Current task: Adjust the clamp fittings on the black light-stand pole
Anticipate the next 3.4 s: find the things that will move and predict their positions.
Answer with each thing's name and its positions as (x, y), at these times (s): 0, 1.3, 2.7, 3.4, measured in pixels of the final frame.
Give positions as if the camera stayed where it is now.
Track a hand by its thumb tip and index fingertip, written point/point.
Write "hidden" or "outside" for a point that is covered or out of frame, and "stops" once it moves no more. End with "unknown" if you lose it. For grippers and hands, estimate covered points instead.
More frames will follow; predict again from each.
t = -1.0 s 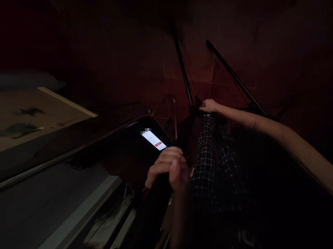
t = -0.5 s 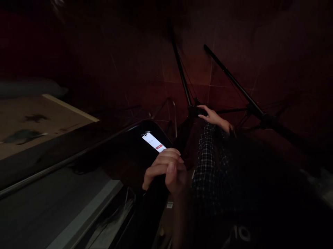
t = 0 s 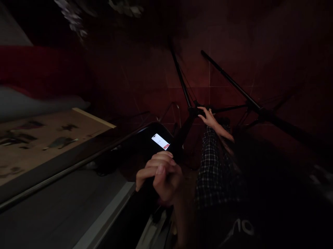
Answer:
black light stand: (162, 173) (145, 215) outside (157, 214)
right hand: (199, 115)/(197, 108) (201, 121)/(202, 114) unknown

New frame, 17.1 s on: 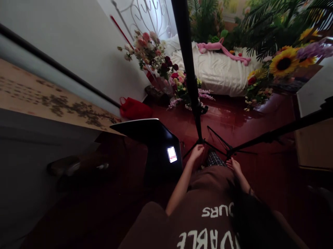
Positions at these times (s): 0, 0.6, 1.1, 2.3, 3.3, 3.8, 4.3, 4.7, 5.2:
black light stand: (196, 111) (196, 111) (191, 92) (195, 91) (196, 93) (195, 93) (195, 93) (195, 93) (197, 85)
right hand: (230, 156)/(230, 160) (230, 140)/(230, 143) (208, 109)/(204, 116) (197, 104)/(203, 95) (192, 86)/(198, 80) (205, 105)/(208, 114) (203, 106)/(207, 116) (207, 100)/(208, 115) (210, 93)/(209, 104)

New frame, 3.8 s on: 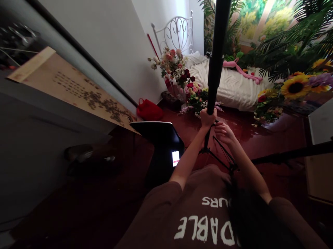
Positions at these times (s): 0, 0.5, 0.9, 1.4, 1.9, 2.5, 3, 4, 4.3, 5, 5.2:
black light stand: (211, 107) (211, 108) (210, 108) (214, 101) (215, 98) (215, 106) stops
black light stand with hanging power plug: (284, 157) (284, 157) (284, 157) (284, 157) (284, 157) (284, 157) (301, 152) (299, 153) (321, 155) (301, 152) (300, 152)
right hand: (218, 119)/(220, 127) (216, 120)/(218, 128) (220, 115)/(219, 128) (223, 108)/(221, 118) (224, 107)/(224, 115) (240, 144)/(239, 148) (292, 170)/(282, 171) (302, 172)/(300, 164) outside (300, 137)/(310, 134) (298, 144)/(308, 139)

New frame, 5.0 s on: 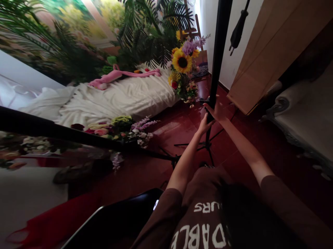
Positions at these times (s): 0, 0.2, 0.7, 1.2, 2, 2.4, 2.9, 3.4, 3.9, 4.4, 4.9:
black light stand: (120, 147) (120, 147) (120, 147) (120, 147) (120, 147) (120, 147) (106, 140) (104, 137) (98, 140) (103, 141) (107, 141)
black light stand with hanging power plug: (211, 113) (210, 114) (210, 116) (210, 115) (206, 122) stops
left hand: (216, 120)/(212, 116) (217, 121)/(212, 117) (216, 121)/(212, 118) (216, 122)/(212, 118) (170, 145)/(172, 146) (111, 156)/(112, 149) (109, 142)/(118, 138) (112, 139)/(118, 137) (117, 136)/(112, 138) (117, 136)/(112, 138) (110, 139)/(116, 138)
right hand: (203, 103)/(207, 94) (206, 108)/(209, 98) (217, 117)/(218, 121) (216, 117)/(221, 120) (197, 138)/(200, 140) (147, 138)/(149, 148) (133, 137)/(141, 136) (102, 138)/(105, 126) (18, 133)/(12, 109) (86, 147)/(76, 133) (127, 140)/(141, 141)

